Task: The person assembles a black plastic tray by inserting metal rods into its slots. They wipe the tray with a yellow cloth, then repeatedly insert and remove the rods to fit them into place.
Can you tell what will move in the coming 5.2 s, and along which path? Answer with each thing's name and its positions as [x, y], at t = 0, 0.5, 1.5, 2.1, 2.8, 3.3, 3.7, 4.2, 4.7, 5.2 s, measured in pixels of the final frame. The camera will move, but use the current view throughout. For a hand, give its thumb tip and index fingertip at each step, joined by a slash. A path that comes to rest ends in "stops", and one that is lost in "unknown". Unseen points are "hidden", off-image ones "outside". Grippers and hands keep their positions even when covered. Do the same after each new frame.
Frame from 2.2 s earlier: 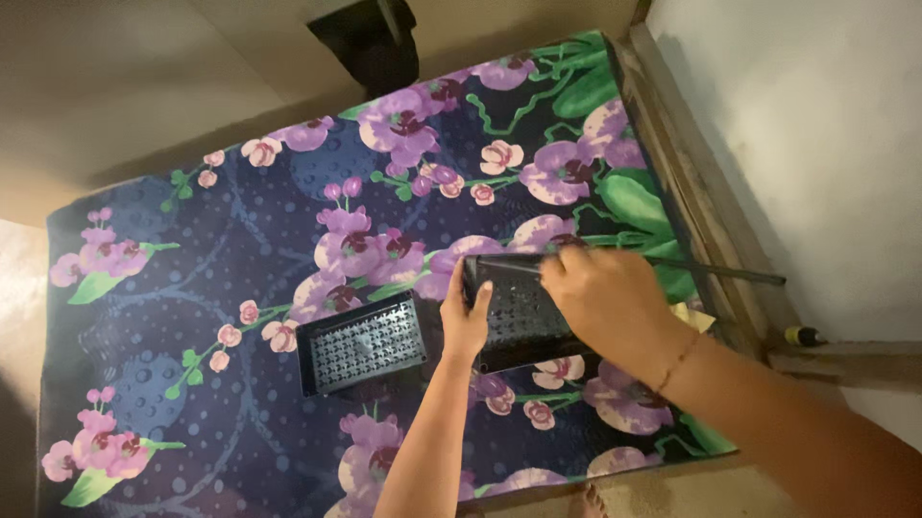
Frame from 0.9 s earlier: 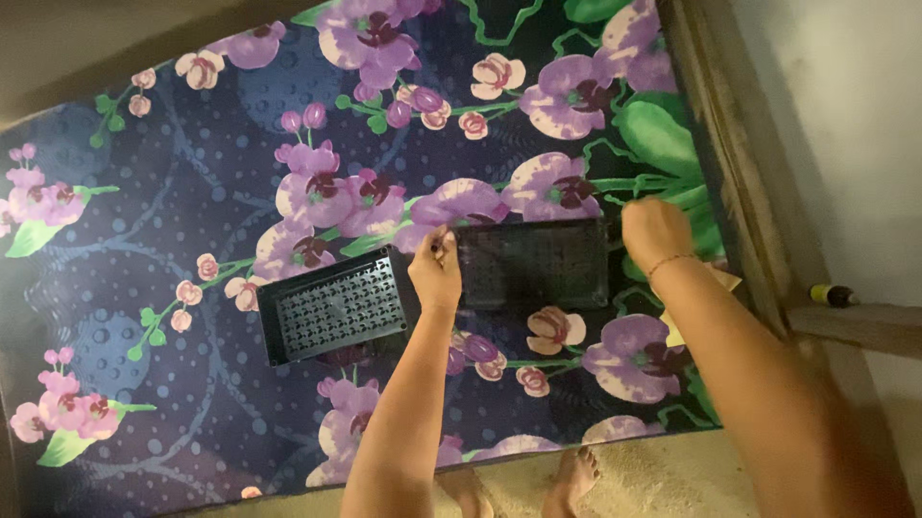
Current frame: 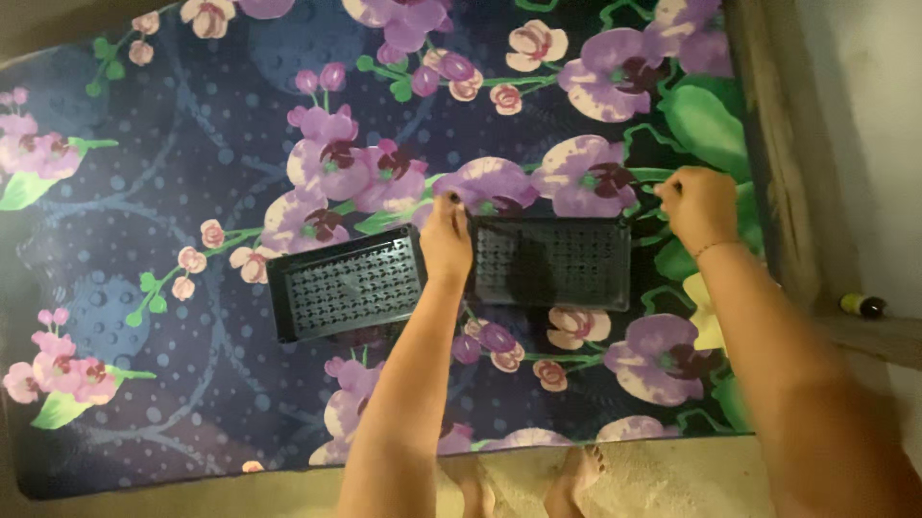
black perforated plastic tray: [550, 262] [547, 263] [547, 263] [547, 263] [547, 263] [547, 263] [547, 263] [572, 257] [581, 259] [572, 259]
thin black rod: [457, 203] [455, 223] [455, 223] [455, 223] [455, 223] [455, 223] [455, 223] [527, 202] [602, 206] [567, 192]
thin black rod: [644, 204] [607, 214] [607, 214] [607, 214] [607, 214] [607, 214] [607, 214] [667, 203] [706, 223] [707, 217]
thin black rod: hidden hidden [384, 266] [405, 274] [518, 312] [482, 304] [495, 305] [517, 306] [584, 318] [547, 311]
left hand: [460, 209]/[453, 203] [439, 249]/[436, 236] [374, 304]/[375, 293] [388, 297]/[388, 288] [477, 319]/[481, 307] [492, 320]/[493, 307] [509, 314]/[504, 306] [518, 319]/[493, 288] [551, 311]/[531, 281] [531, 306]/[511, 278]
right hand: [657, 190]/[665, 198] [620, 183]/[649, 155] [414, 264]/[414, 261] [449, 301]/[452, 283] [550, 326]/[556, 326] [478, 328]/[482, 326] [487, 317]/[489, 311] [544, 323]/[549, 315] [631, 332]/[644, 335] [590, 335]/[591, 320]

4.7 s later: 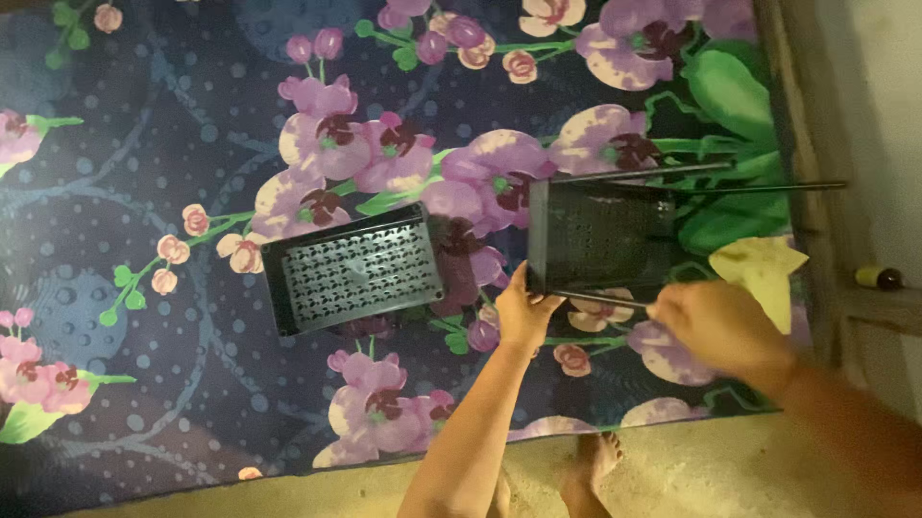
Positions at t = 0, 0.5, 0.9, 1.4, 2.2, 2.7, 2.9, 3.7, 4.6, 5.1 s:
black perforated plastic tray: [601, 236] [587, 236] [585, 243] [580, 248] [580, 248] [580, 248] [580, 248] [565, 236] [561, 247] [571, 246]
thin black rod: [641, 173] [590, 161] [529, 175] [518, 196] [518, 196] [518, 196] [518, 196] [464, 189] [478, 231] [474, 208]
thin black rod: [761, 189] [745, 183] [724, 176] hidden hidden hidden [692, 195] [668, 180] [685, 222] [679, 191]
thin black rod: [602, 299] [566, 292] [528, 296] hidden hidden hidden [503, 296] [478, 283] [481, 331] [466, 300]
thin black rod: hidden hidden hidden hidden [378, 249] [583, 279] [691, 296] [659, 282] [660, 298] [673, 287]
left hand: [563, 293]/[540, 262] [538, 289]/[516, 259] [525, 302]/[489, 274] [491, 324]/[481, 306] [405, 289]/[396, 274] [494, 282]/[492, 262] [595, 306]/[605, 278] [634, 325]/[631, 288] [513, 312]/[494, 291] [493, 322]/[477, 305]
right hand: [655, 312]/[667, 315] [615, 316]/[616, 300] [557, 289]/[559, 284] [439, 284]/[446, 275] [430, 267]/[432, 257] [633, 295]/[637, 277] [723, 321]/[724, 305] [671, 297]/[674, 298] [663, 325]/[664, 322] [694, 309]/[695, 309]

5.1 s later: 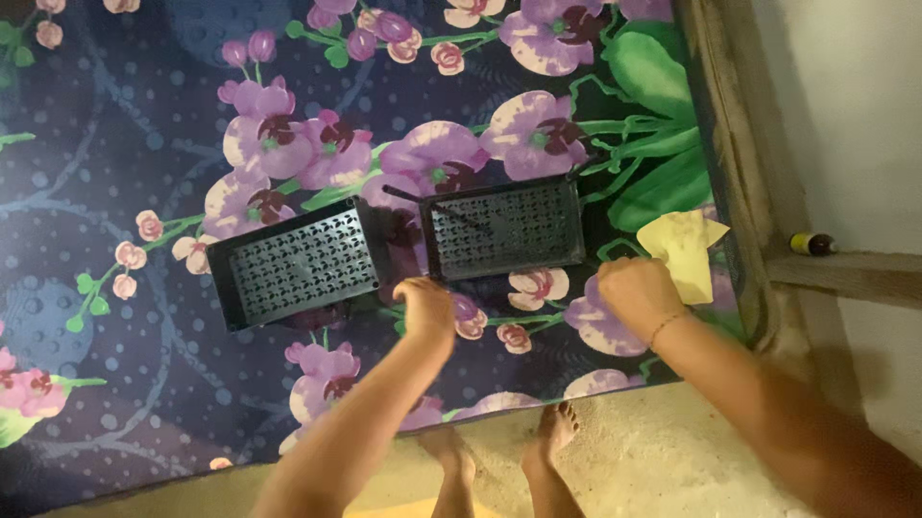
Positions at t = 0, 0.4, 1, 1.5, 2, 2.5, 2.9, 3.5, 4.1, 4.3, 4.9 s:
black perforated plastic tray: [503, 227] [507, 224] [510, 227] [506, 212] [522, 219] [522, 219] [522, 219] [522, 219] [522, 219] hidden hidden
black perforated plastic tray: [292, 265] [292, 265] [292, 265] [292, 265] [292, 265] [304, 270] [337, 256] [300, 263] [518, 196] stops
thin black rod: [405, 194] [415, 187] [407, 192] [409, 175] [409, 178] [409, 178] [409, 178] hidden hidden hidden hidden
thin black rod: [595, 167] [598, 185] [590, 152] [593, 147] [589, 148] hidden hidden hidden hidden hidden hidden
thin black rod: [413, 286] [437, 270] [427, 282] [436, 268] [436, 281] [471, 282] [496, 282] hidden hidden hidden hidden
thin black rod: [595, 262] [603, 270] [595, 254] [600, 244] [620, 243] [641, 242] [641, 242] hidden hidden hidden hidden
left hand: [434, 306]/[418, 291] [455, 286]/[455, 287] [424, 283]/[423, 282] [438, 261]/[429, 261] [415, 289]/[418, 271] [266, 333]/[245, 316] [288, 314]/[265, 303] [222, 339]/[212, 328] [403, 259]/[395, 236] [404, 259]/[399, 240] [406, 243]/[408, 238]
right hand: [615, 282]/[617, 282] [617, 288]/[620, 287] [610, 258]/[612, 260] [621, 248]/[623, 252] [595, 237]/[601, 223] [373, 297]/[376, 269] [419, 269]/[434, 250] [440, 269]/[459, 239] [643, 226]/[656, 210] [636, 219]/[648, 200] [630, 209]/[647, 189]

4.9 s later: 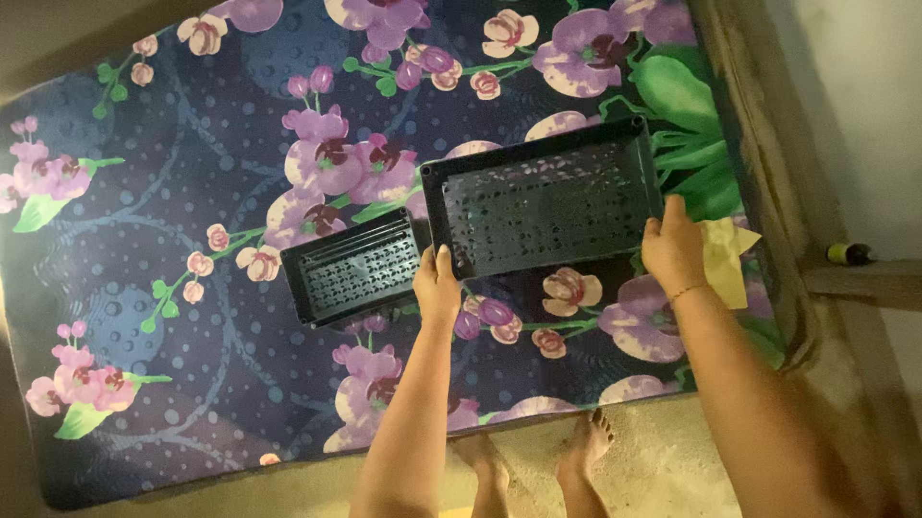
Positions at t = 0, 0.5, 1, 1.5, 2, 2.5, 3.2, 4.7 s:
black perforated plastic tray: [542, 200] [554, 203] [585, 178] [611, 148] [573, 200] [574, 198] [570, 206] [574, 206]
thin black rod: hidden hidden [450, 182] [459, 180] [446, 218] [447, 228] [447, 228] [441, 221]
thin black rod: hidden [459, 291] [488, 267] [522, 239] [497, 266] [475, 290] hidden hidden
left hand: [443, 249]/[444, 245] [448, 282]/[448, 262] [490, 266]/[486, 255] [526, 237]/[520, 225] [481, 297]/[480, 284] [485, 306]/[489, 290] [454, 240]/[441, 206] [464, 225]/[461, 205]
right hand: [650, 217]/[665, 199] [459, 285]/[452, 245] [478, 267]/[463, 248] [528, 231]/[510, 208] [482, 304]/[468, 291] [463, 265]/[471, 252] [472, 272]/[479, 260] [434, 224]/[441, 181]

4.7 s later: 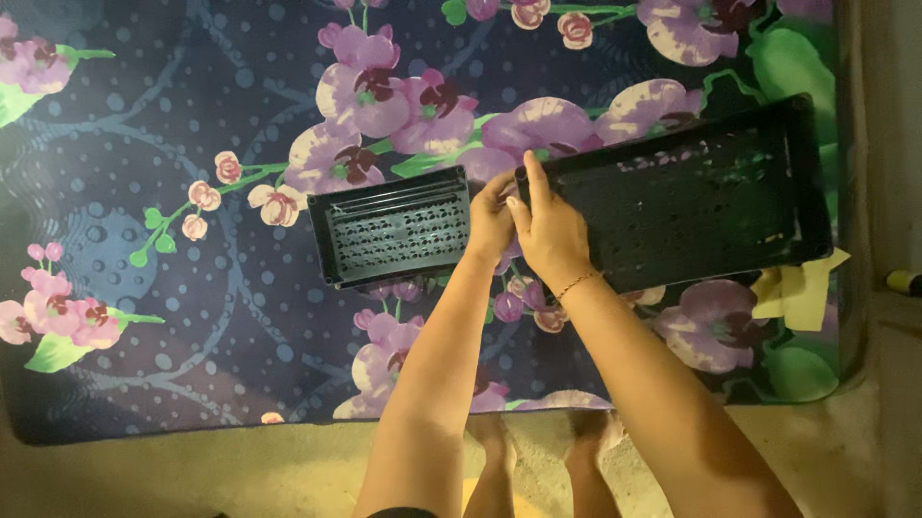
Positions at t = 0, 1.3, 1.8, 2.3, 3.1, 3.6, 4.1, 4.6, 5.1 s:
black perforated plastic tray: [673, 199] [654, 202] [638, 204] [629, 196] [637, 209] [641, 211] [645, 188] [630, 195] [664, 192]
thin black rod: hidden hidden [727, 260] [720, 254] [741, 269] [748, 272] hidden hidden hidden
left hand: [524, 199]/[523, 174] [747, 284]/[757, 240] [712, 277]/[712, 275] [696, 271]/[701, 267] [694, 290]/[701, 279] [692, 288]/[701, 279] [620, 294]/[624, 246] [489, 245]/[490, 238] [542, 206]/[521, 173]
right hand: [510, 200]/[530, 148] [742, 263]/[754, 257] [731, 252]/[730, 247] [723, 250]/[722, 241] [746, 267]/[740, 244] [772, 254]/[740, 258] [784, 248]/[754, 258] [762, 269]/[731, 281] [727, 294]/[706, 295]

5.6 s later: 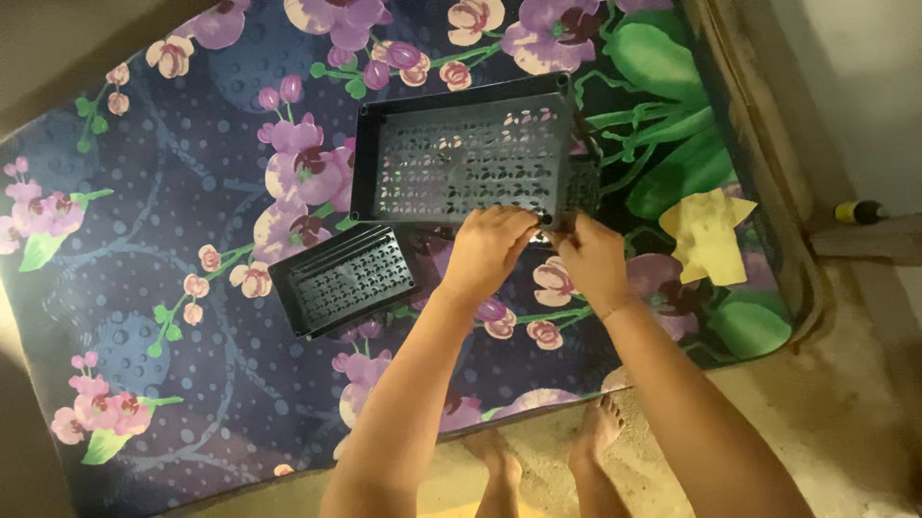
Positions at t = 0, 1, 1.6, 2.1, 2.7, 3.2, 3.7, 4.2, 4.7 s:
black perforated plastic tray: [540, 194] [580, 256] [553, 250] [547, 248] [528, 269] [521, 289] [545, 279] [558, 276] [520, 296]
black perforated plastic tray: [462, 152] [459, 159] [421, 169] [409, 176] [397, 201] [394, 223] [415, 186] [439, 191] [436, 223]
thin black rod: [579, 122] [599, 157] [555, 149] [535, 154] [492, 171] [506, 223] [516, 255] hidden hidden
thin black rod: [558, 233] [522, 244] [506, 262] [503, 279] [488, 302] hidden hidden hidden hidden
left hand: [531, 231]/[534, 221] [488, 211]/[484, 204] [439, 226]/[441, 221] [427, 235]/[421, 238] [418, 241]/[408, 219] [433, 245]/[409, 206] [439, 272]/[432, 213] [475, 217]/[447, 198] [455, 256]/[441, 251]
right hand: [555, 234]/[560, 227] [510, 246]/[513, 232] [470, 251]/[472, 232] [451, 259]/[450, 240] [481, 171]/[496, 138] [459, 211]/[461, 192] [487, 245]/[491, 226] [463, 322]/[456, 307] [534, 199]/[553, 159]

